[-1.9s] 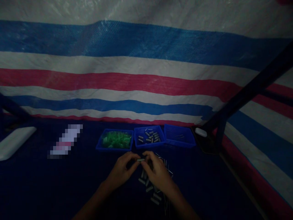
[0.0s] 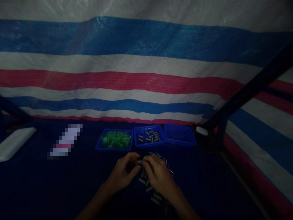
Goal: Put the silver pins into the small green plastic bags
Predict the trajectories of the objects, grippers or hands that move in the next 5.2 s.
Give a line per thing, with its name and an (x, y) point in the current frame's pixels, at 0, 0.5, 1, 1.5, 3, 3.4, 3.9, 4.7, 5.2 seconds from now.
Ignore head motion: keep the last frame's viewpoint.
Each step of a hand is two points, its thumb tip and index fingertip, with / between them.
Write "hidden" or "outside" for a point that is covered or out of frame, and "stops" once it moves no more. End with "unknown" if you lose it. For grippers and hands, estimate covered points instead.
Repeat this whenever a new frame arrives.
short silver cylindrical pin: hidden hidden (142, 180) (135, 162) (141, 158) (140, 158) (141, 160) hidden hidden
short silver cylindrical pin: hidden hidden hidden hidden hidden hidden hidden (142, 165) (139, 157)
left hand: (139, 164)/(140, 161) (140, 164)/(138, 171) (139, 183)/(141, 181) (133, 156)/(131, 166) (137, 160)/(139, 158) (138, 163)/(140, 156) (138, 162)/(141, 163) (140, 166)/(142, 166) (135, 158)/(136, 158)
right hand: (145, 163)/(142, 165) (145, 164)/(143, 166) (153, 148)/(152, 144) (139, 168)/(137, 164) (143, 163)/(142, 155) (145, 160)/(142, 160) (144, 161)/(142, 162) (154, 146)/(153, 143) (142, 160)/(139, 160)

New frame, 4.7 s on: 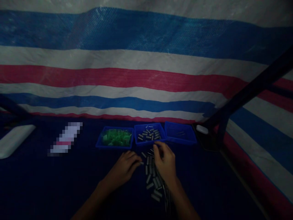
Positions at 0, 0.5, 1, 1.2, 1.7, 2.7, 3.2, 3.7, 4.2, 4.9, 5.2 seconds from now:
short silver cylindrical pin: (141, 163) (139, 156) (138, 156) (139, 157) (139, 157) (139, 157) (139, 158) (138, 159) hidden hidden hidden
left hand: (140, 164)/(142, 164) (135, 156)/(136, 156) (136, 157)/(137, 154) (136, 160)/(138, 155) (135, 157)/(136, 157) (136, 161)/(137, 156) (136, 160)/(137, 159) (136, 158)/(137, 160) (142, 172)/(148, 163) (137, 159)/(139, 160) (136, 154)/(137, 161)
right hand: (153, 144)/(153, 141) (142, 158)/(139, 158) (142, 158)/(139, 159) (143, 157)/(140, 161) (141, 159)/(140, 160) (143, 158)/(141, 160) (143, 159)/(141, 161) (142, 163)/(140, 160) (149, 139)/(152, 128) (144, 156)/(142, 151) (143, 156)/(142, 153)

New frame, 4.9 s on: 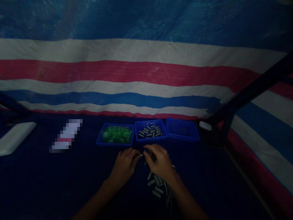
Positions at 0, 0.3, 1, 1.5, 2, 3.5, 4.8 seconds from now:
short silver cylindrical pin: (141, 155) (139, 154) (138, 157) (144, 157) (142, 159) (142, 159) (154, 140)
left hand: (138, 156)/(140, 156) (136, 151)/(138, 158) (137, 151)/(137, 160) (142, 159)/(144, 154) (140, 156)/(139, 166) (142, 161)/(144, 160) (143, 160)/(149, 153)
right hand: (145, 153)/(143, 148) (144, 153)/(143, 150) (142, 162)/(138, 155) (148, 156)/(148, 161) (145, 163)/(143, 162) (146, 159)/(147, 163) (152, 142)/(150, 140)

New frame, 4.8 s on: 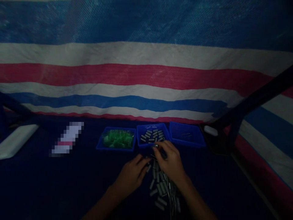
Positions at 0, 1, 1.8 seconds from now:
short silver cylindrical pin: (149, 169) (142, 163) (143, 162)
left hand: (146, 167)/(151, 160) (141, 166)/(146, 164) (139, 160)/(142, 153)
right hand: (155, 148)/(153, 146) (150, 139)/(147, 141) (148, 167)/(144, 165)

